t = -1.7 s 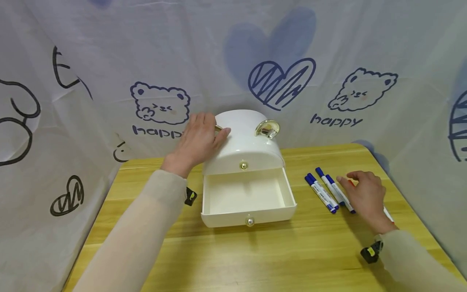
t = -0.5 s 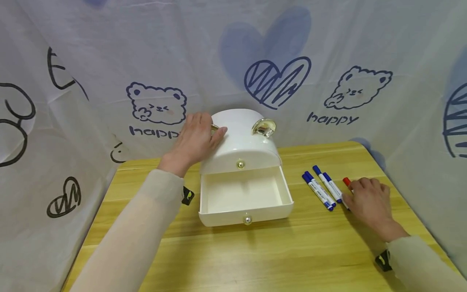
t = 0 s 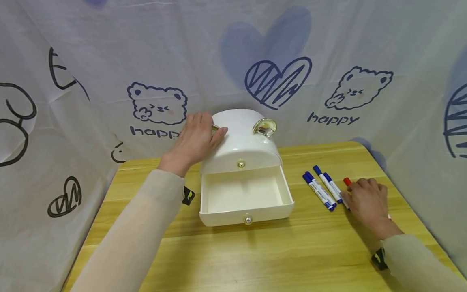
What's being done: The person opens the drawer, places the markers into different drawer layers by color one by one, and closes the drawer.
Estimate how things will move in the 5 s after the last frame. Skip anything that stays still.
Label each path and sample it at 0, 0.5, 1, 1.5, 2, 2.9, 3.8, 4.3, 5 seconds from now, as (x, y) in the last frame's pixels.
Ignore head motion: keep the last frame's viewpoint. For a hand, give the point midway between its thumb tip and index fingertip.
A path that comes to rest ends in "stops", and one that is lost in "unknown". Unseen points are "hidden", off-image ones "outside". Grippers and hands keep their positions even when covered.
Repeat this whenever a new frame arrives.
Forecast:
blue-capped white marker: (336, 191) (337, 190) (337, 189) (337, 187) (336, 180) (330, 162) (317, 155) (294, 154) (259, 168)
right hand: (339, 191) (335, 190) (331, 190) (330, 187) (330, 180) (327, 164) (315, 155) (293, 154) (262, 169)

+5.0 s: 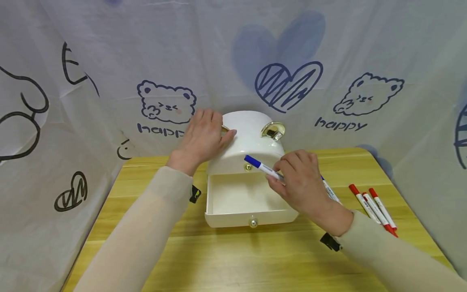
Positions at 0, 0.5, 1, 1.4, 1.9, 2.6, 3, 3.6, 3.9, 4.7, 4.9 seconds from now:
blue-capped white marker: (268, 170) (258, 178) (255, 181) (252, 181) (249, 184) (247, 185) (247, 188) (248, 199) stops
right hand: (269, 171) (260, 179) (257, 182) (256, 182) (253, 184) (252, 185) (251, 186) (251, 183) (252, 181) (280, 174) (292, 173)

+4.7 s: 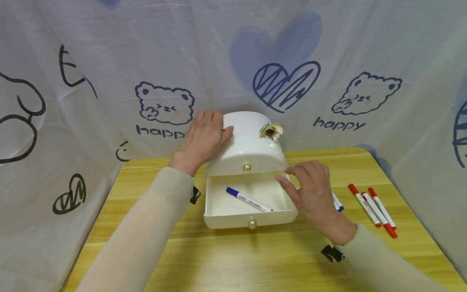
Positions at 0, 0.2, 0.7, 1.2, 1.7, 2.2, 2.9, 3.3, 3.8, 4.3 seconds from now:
right hand: (278, 174) (291, 173) (327, 177) (339, 184) (337, 189) (337, 195) (333, 193) (332, 193) stops

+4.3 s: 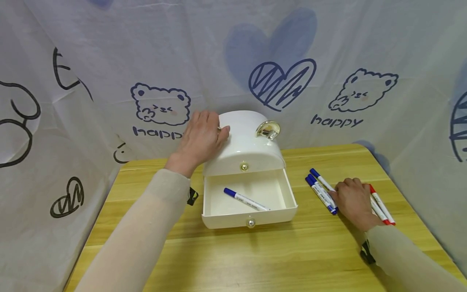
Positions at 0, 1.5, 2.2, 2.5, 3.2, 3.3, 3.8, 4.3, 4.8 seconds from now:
blue-capped white marker: (326, 184) (323, 160) (294, 163) (268, 177) (254, 187) (255, 187) (255, 186) (254, 193) (253, 197)
right hand: (327, 189) (328, 167) (302, 169) (279, 182) (266, 190) (266, 190) (267, 190) (266, 190) (268, 186)

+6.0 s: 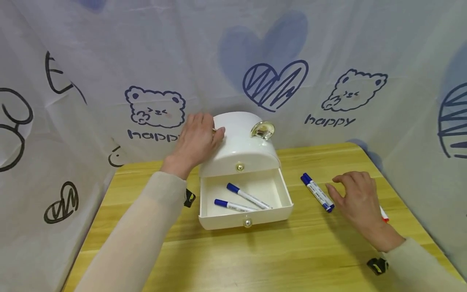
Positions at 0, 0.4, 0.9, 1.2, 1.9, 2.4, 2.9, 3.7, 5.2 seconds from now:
blue-capped white marker: (319, 190) (319, 190) (319, 190) (319, 190) (319, 190) (320, 189) (320, 189) (320, 187) (320, 167)
right hand: (324, 180) (330, 186) (329, 191) (330, 191) (329, 196) (328, 195) (324, 192) (320, 192) (323, 175)

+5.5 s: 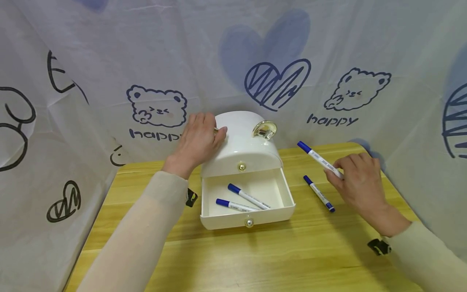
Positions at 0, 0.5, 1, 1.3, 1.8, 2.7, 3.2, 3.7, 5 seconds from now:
blue-capped white marker: (321, 161) (299, 163) (273, 177) (266, 180) (259, 185) (259, 183) (258, 192) (261, 189) (261, 189)
right hand: (326, 167) (307, 170) (281, 180) (276, 183) (271, 188) (268, 187) (268, 186) (269, 183) (315, 177)

